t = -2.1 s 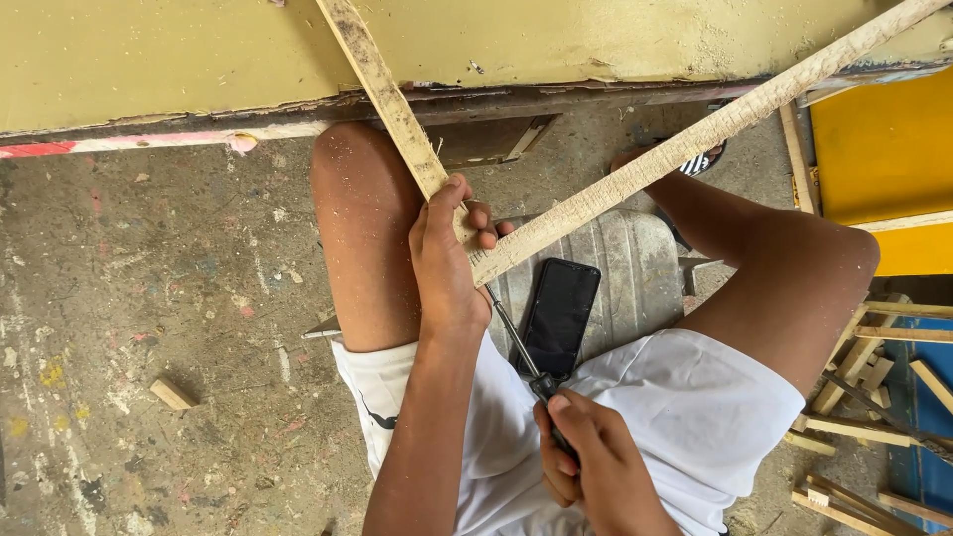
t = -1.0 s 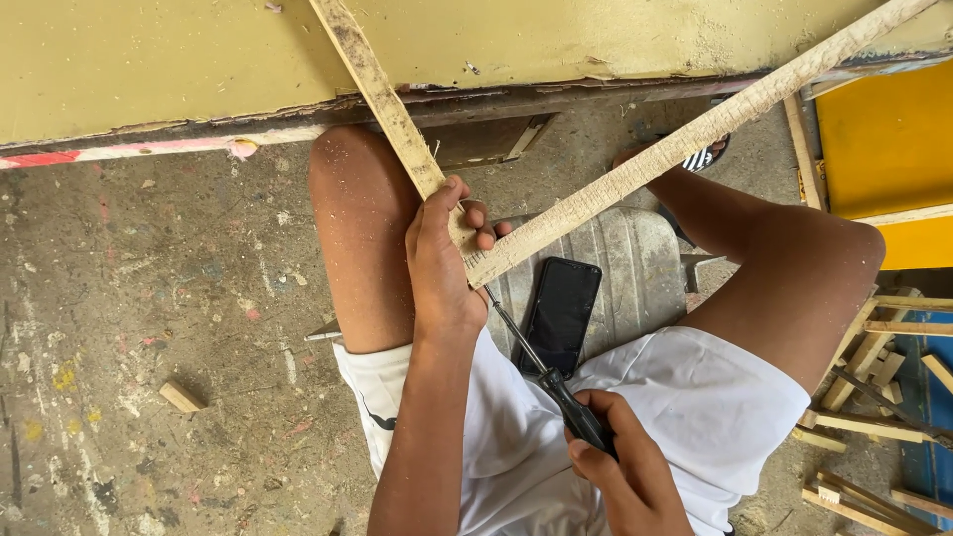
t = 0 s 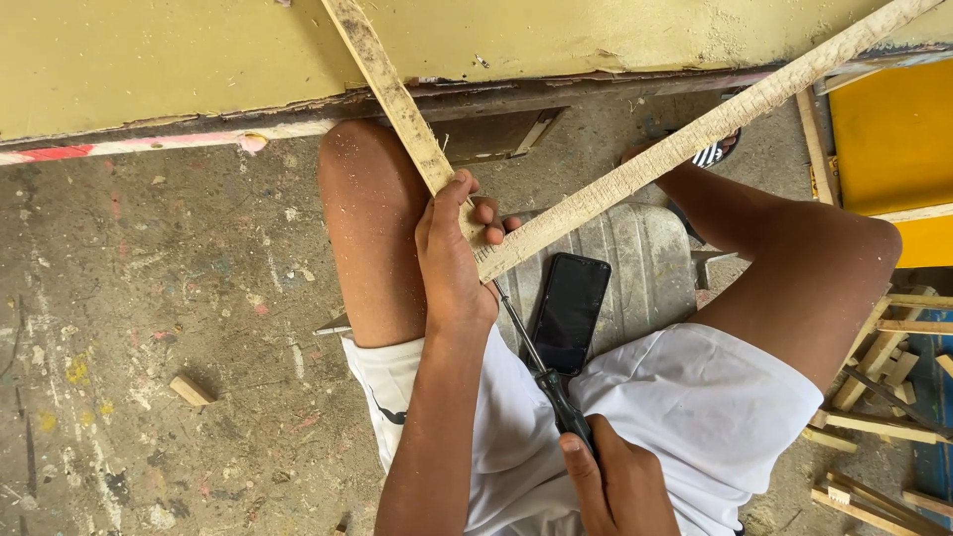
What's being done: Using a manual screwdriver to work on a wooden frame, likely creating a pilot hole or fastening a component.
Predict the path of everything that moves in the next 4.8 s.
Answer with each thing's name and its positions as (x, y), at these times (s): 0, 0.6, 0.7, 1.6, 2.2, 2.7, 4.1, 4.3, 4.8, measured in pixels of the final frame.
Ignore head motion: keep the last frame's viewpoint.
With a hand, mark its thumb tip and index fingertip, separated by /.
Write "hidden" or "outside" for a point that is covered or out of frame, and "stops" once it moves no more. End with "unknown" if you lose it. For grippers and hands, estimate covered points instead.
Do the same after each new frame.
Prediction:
right hand: (572, 438)/(591, 471) (575, 406)/(577, 469) (581, 400)/(558, 454) (583, 414)/(573, 455) (578, 440)/(571, 425) (583, 429)/(607, 469) (554, 433)/(575, 422) (587, 404)/(577, 455) (567, 436)/(568, 431)

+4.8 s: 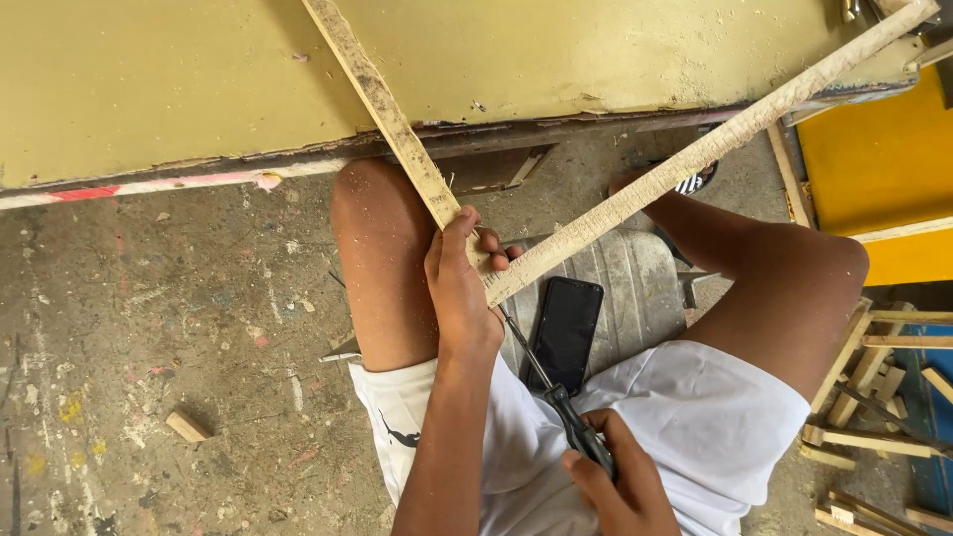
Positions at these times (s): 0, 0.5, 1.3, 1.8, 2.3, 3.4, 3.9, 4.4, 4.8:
right hand: (571, 453)/(572, 449) (590, 430)/(578, 469) (584, 451)/(597, 458) (587, 423)/(610, 485) (568, 453)/(580, 442) (575, 435)/(595, 410) (571, 403)/(567, 439) (567, 420)/(582, 412) (578, 422)/(580, 415)

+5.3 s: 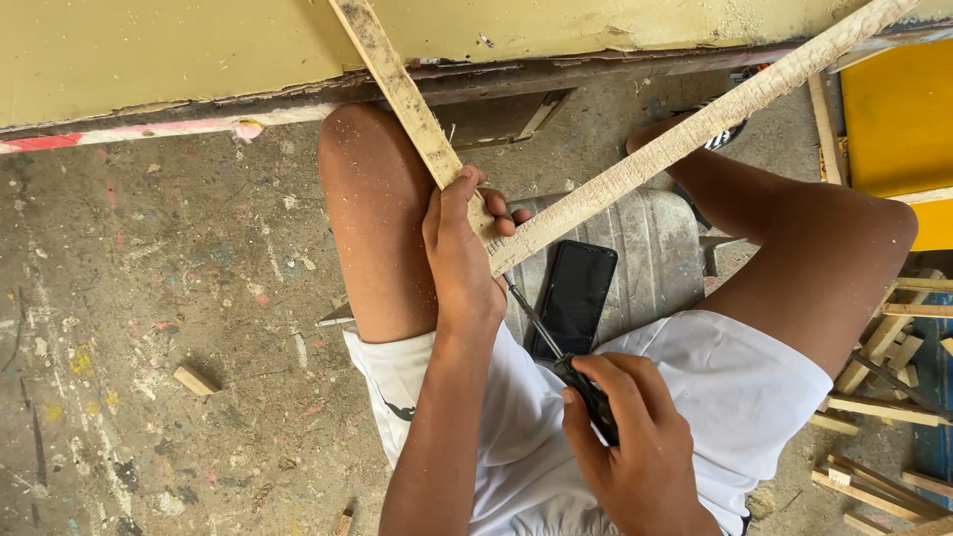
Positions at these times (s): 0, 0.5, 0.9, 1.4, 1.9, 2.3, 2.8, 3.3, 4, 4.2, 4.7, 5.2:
black-handled screwdriver: (567, 368) (568, 363) (550, 367) (566, 358) (563, 357) (573, 344) (549, 338) (548, 361) (549, 360) (554, 351) (568, 333) (546, 331)
right hand: (576, 389)/(580, 360) (554, 369)/(559, 359) (573, 363)/(564, 348) (551, 371)/(567, 346) (549, 339)/(559, 376) (553, 344)/(570, 351) (532, 319)/(557, 374) (534, 318)/(537, 361) (527, 307)/(543, 351) (534, 308)/(552, 344) (536, 326)/(540, 336) (526, 311)/(548, 354)

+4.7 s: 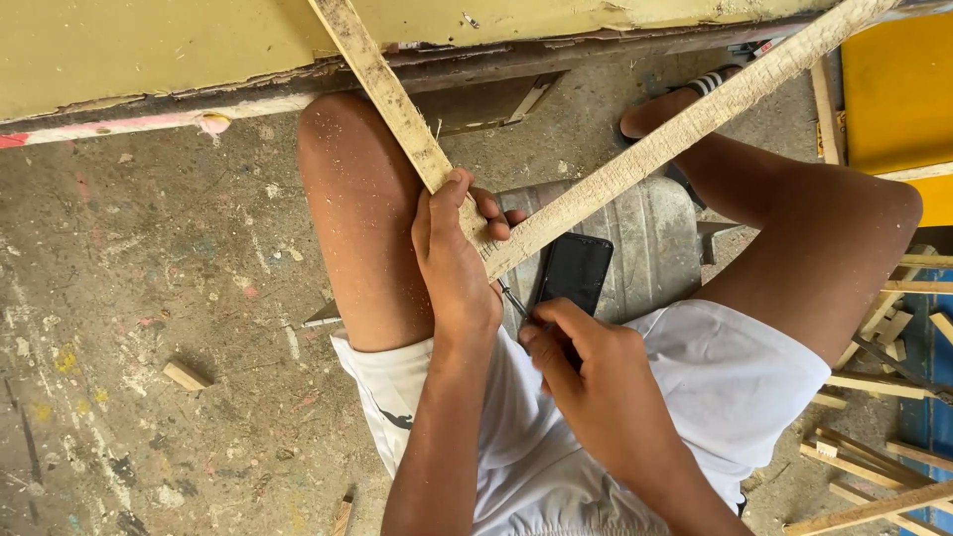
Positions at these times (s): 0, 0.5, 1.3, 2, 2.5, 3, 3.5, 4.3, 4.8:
black-handled screwdriver: (560, 341) (537, 337) (568, 355) (608, 311) (585, 362) (549, 381) (541, 378) (545, 358) (548, 362)
light wooden frame: (505, 256) (505, 251) (525, 241) (533, 230) (508, 222) stops
left hand: (456, 176)/(476, 185) (449, 181)/(470, 193) (487, 209)/(495, 189) (500, 293)/(523, 288) (574, 408)/(581, 428) (594, 448)/(578, 453) (600, 457)/(557, 453) (597, 432)/(592, 415) (604, 430)/(593, 432)
right hand: (525, 335)/(530, 345) (516, 318)/(539, 361) (542, 312)/(549, 351) (600, 271)/(593, 299) (557, 336)/(529, 348) (520, 341)/(487, 353) (519, 326)/(515, 343) (531, 316)/(523, 339) (527, 308)/(518, 337)

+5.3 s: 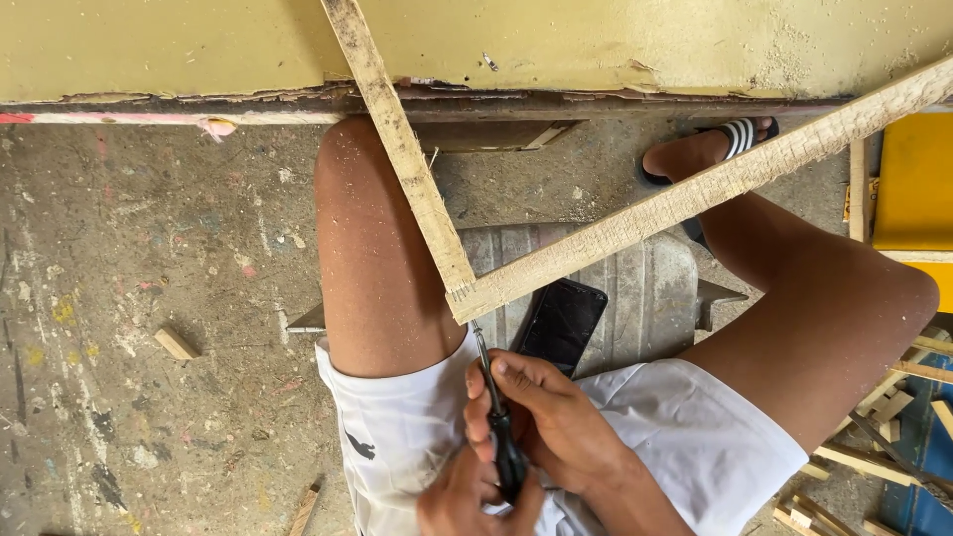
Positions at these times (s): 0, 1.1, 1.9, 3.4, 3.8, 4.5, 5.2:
black-handled screwdriver: (499, 418) (516, 416) (512, 413) (506, 406) (507, 405) (490, 396) (494, 391)
left hand: (531, 470)/(496, 447) (531, 467)/(557, 434) (569, 455)/(514, 449) (518, 446)/(557, 415) (529, 453)/(540, 437) (513, 454)/(541, 428) (538, 435)/(518, 438)
right hand: (489, 365)/(476, 396) (530, 502)/(541, 478) (538, 496)/(543, 501) (547, 449)/(521, 516) (539, 492)/(517, 474) (536, 452)/(536, 453) (536, 450)/(500, 428)

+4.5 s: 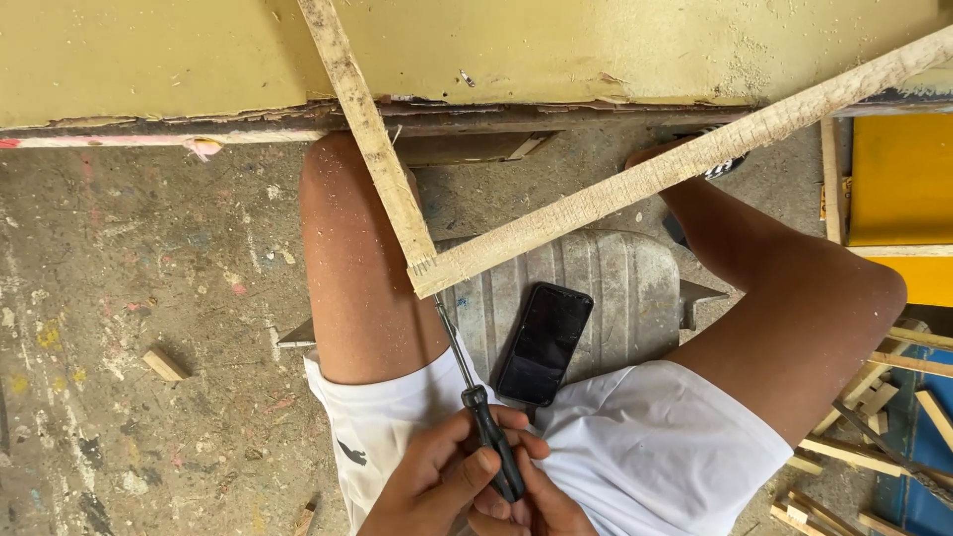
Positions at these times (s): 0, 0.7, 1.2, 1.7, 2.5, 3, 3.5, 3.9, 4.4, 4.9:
black-handled screwdriver: (475, 399) (480, 394) (475, 396) (475, 389) (480, 379) (480, 386) (482, 380) (474, 383) (482, 378) (485, 368)
left hand: (495, 454)/(524, 428) (521, 435)/(503, 439) (518, 440)/(486, 437) (491, 441)/(501, 421) (488, 406)/(502, 405) (496, 404)/(489, 419) (503, 398)/(477, 422) (480, 376)/(492, 380) (483, 368)/(502, 352) (505, 358)/(480, 380)
right hand: (523, 453)/(524, 454) (524, 451)/(489, 432) (518, 465)/(496, 473) (485, 491)/(503, 450) (525, 427)/(498, 450) (514, 452)/(488, 455) (510, 450)/(506, 438) (510, 449)/(489, 449) (524, 414)/(501, 461) (522, 416)/(536, 462)

